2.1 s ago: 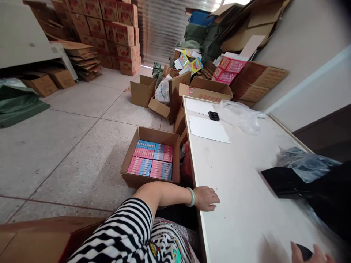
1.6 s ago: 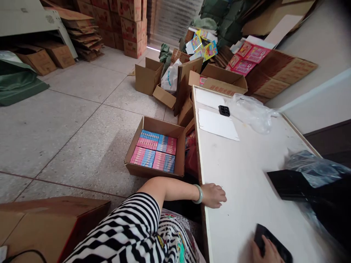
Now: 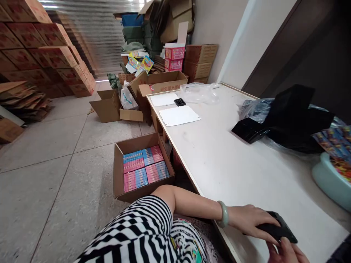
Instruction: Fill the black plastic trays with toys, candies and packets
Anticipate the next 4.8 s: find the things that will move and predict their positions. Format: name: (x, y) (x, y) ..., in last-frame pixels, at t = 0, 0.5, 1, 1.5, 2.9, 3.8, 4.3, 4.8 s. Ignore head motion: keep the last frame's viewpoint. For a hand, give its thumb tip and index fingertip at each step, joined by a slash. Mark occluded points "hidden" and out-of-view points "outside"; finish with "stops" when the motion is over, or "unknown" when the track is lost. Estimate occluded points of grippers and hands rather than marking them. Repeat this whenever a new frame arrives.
small stack of black trays: (277, 227) (301, 256) outside (299, 237) (288, 201) (266, 181) (256, 177) (256, 177)
black plastic tray: hidden hidden hidden hidden hidden (303, 215) (319, 235) (300, 224)
left hand: (277, 244)/(279, 228) outside/(302, 252) outside (281, 251)/(285, 232) (282, 209)/(281, 200) (260, 192)/(256, 183) (281, 216)/(287, 224) (249, 197)/(270, 209)

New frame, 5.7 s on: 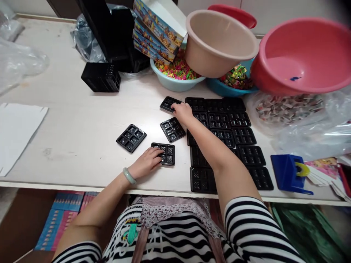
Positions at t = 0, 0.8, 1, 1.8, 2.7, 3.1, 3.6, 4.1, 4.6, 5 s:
small stack of black trays: (131, 138) (131, 138) (131, 138) (131, 138) (155, 151) (163, 163) (165, 180) (140, 158) (154, 150) (146, 137)
black plastic tray: (172, 129) (165, 118) (167, 119) (170, 118) stops
black plastic tray: (163, 153) (165, 145) (169, 140) (175, 135) stops
black plastic tray: hidden hidden hidden hidden hidden hidden (167, 161) (167, 161) (167, 161) (176, 153)
black plastic tray: hidden hidden hidden hidden hidden hidden hidden (172, 186) (174, 175) (177, 176)
left hand: (161, 163)/(160, 162) (164, 153)/(163, 153) (168, 147)/(168, 146) (175, 143)/(175, 141) (157, 160)/(157, 150) (163, 172)/(163, 163) (168, 194)/(167, 182) (143, 162)/(136, 155) (155, 155)/(149, 146) (147, 141)/(141, 133)
right hand: (174, 110)/(171, 108) (169, 126)/(163, 125) (171, 117)/(167, 113) (180, 113)/(175, 108) (162, 166)/(162, 162) (169, 167)/(173, 169) (168, 190)/(171, 187) (186, 211)/(183, 210) (176, 188)/(170, 183) (182, 169)/(177, 166)

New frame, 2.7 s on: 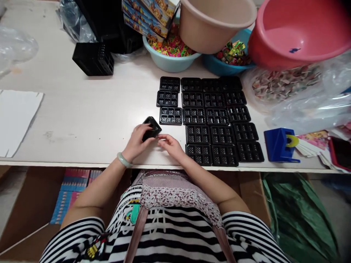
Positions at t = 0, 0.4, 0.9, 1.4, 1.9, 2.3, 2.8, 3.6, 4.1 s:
small stack of black trays: (151, 128) (158, 137) (160, 150) (138, 134) (150, 127) (142, 114) (152, 93) (152, 126) (150, 129)
black plastic tray: hidden hidden (164, 138) (164, 138) (164, 138) (173, 132) stops
black plastic tray: hidden hidden hidden (168, 160) (171, 152) (174, 154) stops
left hand: (153, 138)/(153, 129) (160, 147)/(159, 139) (164, 164)/(163, 154) (140, 138)/(134, 133) (151, 131)/(146, 124) (142, 117)/(137, 112) (152, 92)/(149, 89) (149, 120)/(151, 119) (148, 123)/(150, 122)
right hand: (158, 142)/(159, 139) (165, 141)/(169, 145) (163, 158)/(167, 158) (182, 180)/(179, 180) (172, 163)/(167, 159) (178, 145)/(173, 143) (173, 110)/(170, 103) (177, 108)/(173, 103) (178, 109)/(174, 104)

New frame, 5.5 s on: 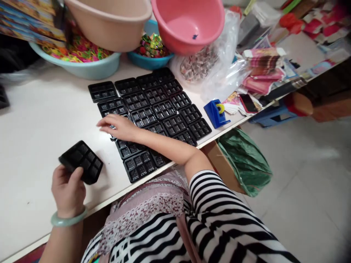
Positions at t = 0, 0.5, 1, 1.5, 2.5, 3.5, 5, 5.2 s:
small stack of black trays: (82, 161) (73, 140) (46, 148) (58, 138) (60, 155) (44, 194) (47, 188) (62, 185)
black plastic tray: hidden hidden hidden hidden hidden (74, 144) (81, 139) (87, 137)
black plastic tray: hidden hidden hidden hidden hidden (81, 168) (84, 163) (92, 160)
left hand: (82, 166)/(70, 162) (75, 142)/(68, 137) (55, 149)/(49, 145) (75, 144)/(70, 138) (73, 163)/(69, 158) (54, 195)/(46, 191) (39, 190)/(38, 184) (55, 188)/(56, 181)
right hand: (98, 131)/(97, 130) (74, 130)/(87, 131) (80, 110)/(83, 108) (63, 138)/(70, 135) (70, 150)/(79, 148) (96, 175)/(105, 172) (93, 154)/(84, 145) (102, 149)/(91, 142)

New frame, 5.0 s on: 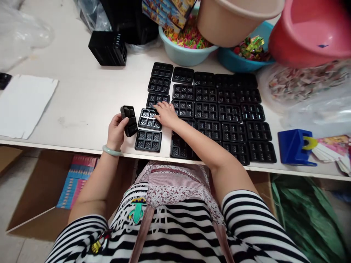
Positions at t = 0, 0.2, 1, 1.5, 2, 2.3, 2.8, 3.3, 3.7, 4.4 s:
small stack of black trays: (129, 121) (137, 125) (133, 115) (139, 77) (143, 81) (144, 82) (135, 91) (146, 101) (134, 94) (130, 96)
black plastic tray: (150, 119) (154, 120) (159, 123) stops
black plastic tray: hidden hidden hidden hidden hidden hidden hidden hidden (139, 86) (136, 73)
left hand: (129, 118)/(126, 116) (135, 123)/(134, 120) (133, 113)/(129, 109) (140, 70)/(135, 71) (147, 75)/(141, 73) (147, 77)/(141, 74) (137, 84)/(131, 84) (149, 103)/(146, 96) (133, 94)/(131, 91) (132, 99)/(131, 95)
right hand: (156, 117)/(153, 107) (162, 117)/(157, 108) (167, 110)/(160, 104) (162, 80)/(160, 73) (166, 80)/(164, 79) (167, 80)/(165, 80) (188, 84)/(185, 80) (154, 96)/(153, 96) (139, 87)/(145, 91) (130, 93)/(133, 93)

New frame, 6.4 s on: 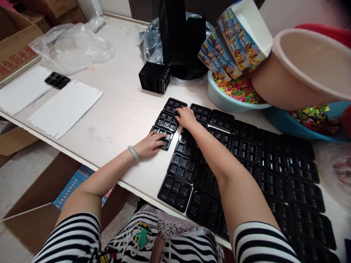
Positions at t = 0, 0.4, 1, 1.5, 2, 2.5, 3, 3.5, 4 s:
thick stack of black trays: (155, 77) (155, 77) (154, 76) (150, 85) (134, 96) (128, 94) (125, 97) stops
small stack of black trays: hidden hidden hidden hidden (152, 99) (150, 100) (137, 154) (142, 165) (125, 165)
left hand: (158, 147)/(164, 147) (164, 147)/(172, 146) (161, 97)/(162, 86) (152, 95)/(153, 84) (138, 104)/(138, 93) (135, 102)/(132, 91) (138, 151)/(146, 144) (144, 175)/(146, 163) (129, 173)/(127, 162)
right hand: (176, 116)/(175, 110) (180, 115)/(177, 111) (179, 113)/(176, 110) (164, 107)/(161, 97) (153, 104)/(144, 96) (154, 102)/(153, 88) (143, 146)/(128, 140) (142, 177)/(145, 173) (152, 179)/(158, 179)

